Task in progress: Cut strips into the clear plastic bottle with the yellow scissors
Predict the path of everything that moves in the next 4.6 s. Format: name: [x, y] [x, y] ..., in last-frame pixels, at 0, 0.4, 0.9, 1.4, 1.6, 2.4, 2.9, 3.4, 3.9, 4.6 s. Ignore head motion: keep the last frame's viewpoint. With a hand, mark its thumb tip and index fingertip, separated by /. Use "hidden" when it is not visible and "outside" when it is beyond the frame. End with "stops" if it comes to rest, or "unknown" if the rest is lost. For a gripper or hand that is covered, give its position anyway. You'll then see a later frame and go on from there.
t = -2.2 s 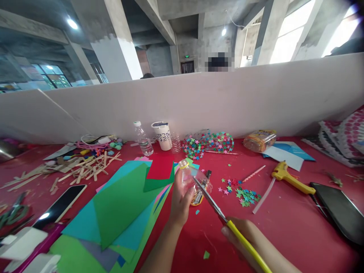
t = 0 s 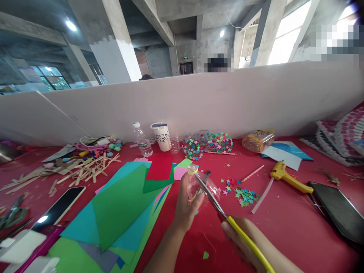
clear plastic bottle top with yellow neck ring: [198, 184] [176, 174] [186, 177] [189, 178] [189, 178] [187, 178] [189, 180] [193, 182] [193, 182] [196, 185]
left hand: [199, 193]/[190, 172] [167, 174]/[170, 167] [177, 175]/[180, 168] [181, 177]/[182, 169] [182, 178]/[184, 170] [184, 180]/[179, 167] [187, 183]/[182, 167] [193, 188]/[185, 170] [193, 188]/[185, 169] [199, 193]/[190, 173]
right hand: [220, 220]/[232, 241] [224, 228]/[239, 247] [219, 233]/[235, 243] [219, 231]/[237, 242] [218, 230]/[236, 242] [217, 231]/[235, 244] [217, 230]/[233, 247] [222, 226]/[234, 245] [218, 227]/[235, 243] [220, 220]/[236, 243]

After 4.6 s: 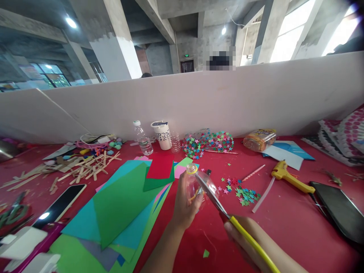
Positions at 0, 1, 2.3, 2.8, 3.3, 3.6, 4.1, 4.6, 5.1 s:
clear plastic bottle top with yellow neck ring: [197, 184] [181, 173] [191, 178] [190, 178] [187, 177] [192, 179] [191, 179] [194, 180] [196, 183]
left hand: [199, 192]/[190, 172] [173, 173]/[174, 164] [183, 176]/[183, 167] [184, 176]/[183, 167] [184, 176]/[181, 165] [190, 180]/[185, 167] [192, 182]/[185, 168] [194, 184]/[187, 169] [198, 190]/[190, 171]
right hand: [220, 219]/[236, 242] [224, 233]/[238, 245] [219, 229]/[238, 241] [217, 228]/[237, 239] [218, 229]/[238, 241] [218, 226]/[237, 240] [219, 224]/[236, 239] [219, 230]/[222, 238] [225, 218]/[231, 239]

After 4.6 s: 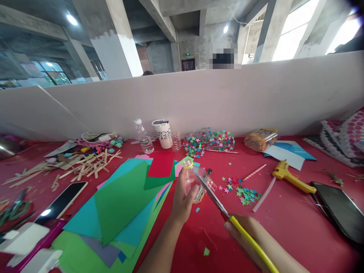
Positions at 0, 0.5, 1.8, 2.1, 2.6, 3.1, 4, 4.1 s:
clear plastic bottle top with yellow neck ring: [195, 179] [197, 182] [182, 171] [180, 173] [188, 176] stops
left hand: [195, 183]/[188, 168] [199, 189]/[191, 170] [172, 171]/[176, 162] [166, 170]/[179, 164] [179, 173]/[183, 165] [186, 176]/[184, 165] [186, 177]/[182, 164] [186, 177]/[181, 164]
right hand: [220, 228]/[223, 237] [226, 217]/[232, 238] [224, 235]/[236, 244] [222, 231]/[237, 239] [221, 231]/[237, 242] [225, 230]/[239, 244] [219, 228]/[240, 241] [219, 229]/[240, 242]

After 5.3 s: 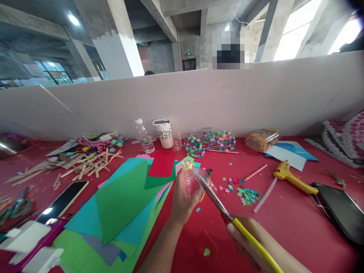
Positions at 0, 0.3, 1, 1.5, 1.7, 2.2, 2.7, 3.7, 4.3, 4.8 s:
clear plastic bottle top with yellow neck ring: [195, 180] [194, 181] [195, 182] [198, 184] [198, 183] [184, 172] [189, 175] stops
left hand: [200, 187]/[188, 167] [199, 188]/[187, 167] [200, 191]/[186, 169] [205, 193]/[193, 169] [204, 193]/[192, 169] [182, 174]/[180, 164] [181, 175]/[183, 164] [187, 178]/[185, 164] [184, 176]/[183, 163] [188, 178]/[185, 164]
right hand: [226, 221]/[237, 242] [218, 226]/[238, 243] [227, 220]/[240, 243] [228, 218]/[239, 241] [225, 218]/[240, 242] [229, 227]/[239, 245] [225, 233]/[239, 245] [227, 223]/[239, 243] stops

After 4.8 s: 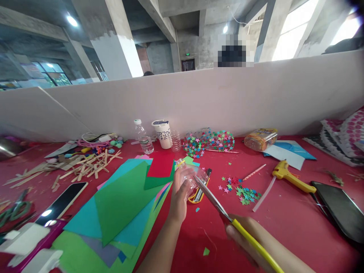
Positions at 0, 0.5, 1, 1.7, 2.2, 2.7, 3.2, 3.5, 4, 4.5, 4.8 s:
clear plastic bottle top with yellow neck ring: [190, 177] [187, 177] [188, 177] [190, 179] [194, 182] [197, 184] [196, 184] [196, 184] [182, 174] [188, 177] [188, 178]
left hand: [187, 178]/[184, 164] [188, 180]/[182, 164] [190, 183]/[183, 163] [194, 187]/[184, 166] [201, 193]/[188, 167] [202, 193]/[191, 168] [203, 194]/[192, 167] [202, 194]/[192, 170] [168, 170]/[178, 166] [179, 173]/[186, 168] [182, 175]/[186, 167]
right hand: [225, 223]/[238, 242] [226, 224]/[240, 241] [220, 228]/[240, 241] [221, 226]/[240, 244] [228, 220]/[236, 241] [228, 219]/[238, 242] [224, 220]/[238, 242] [217, 221]/[235, 240] [227, 232]/[240, 245] [223, 233]/[237, 247] [223, 226]/[239, 248]

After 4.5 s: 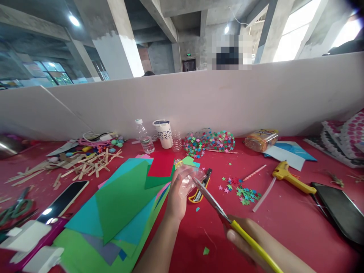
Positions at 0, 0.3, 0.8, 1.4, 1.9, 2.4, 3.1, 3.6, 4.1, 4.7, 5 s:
clear plastic bottle top with yellow neck ring: [188, 177] [189, 177] [190, 177] [189, 177] [189, 178] [186, 177] [189, 178] [188, 178] [188, 179] [190, 180] [196, 183]
left hand: [180, 173]/[186, 168] [182, 174]/[187, 166] [183, 175]/[187, 166] [184, 175]/[186, 165] [184, 176]/[185, 165] [183, 175]/[182, 163] [187, 179]/[185, 165] [192, 182]/[187, 164] [192, 182]/[186, 165] [195, 184]/[189, 165] [200, 190]/[193, 169]
right hand: [223, 232]/[237, 246] [223, 225]/[239, 248] [223, 226]/[238, 245] [223, 227]/[239, 248] [223, 227]/[239, 247] [221, 227]/[240, 245] [221, 230]/[240, 244] [225, 237]/[226, 244] [225, 226]/[240, 246] [220, 226]/[240, 243] [226, 218]/[234, 243]

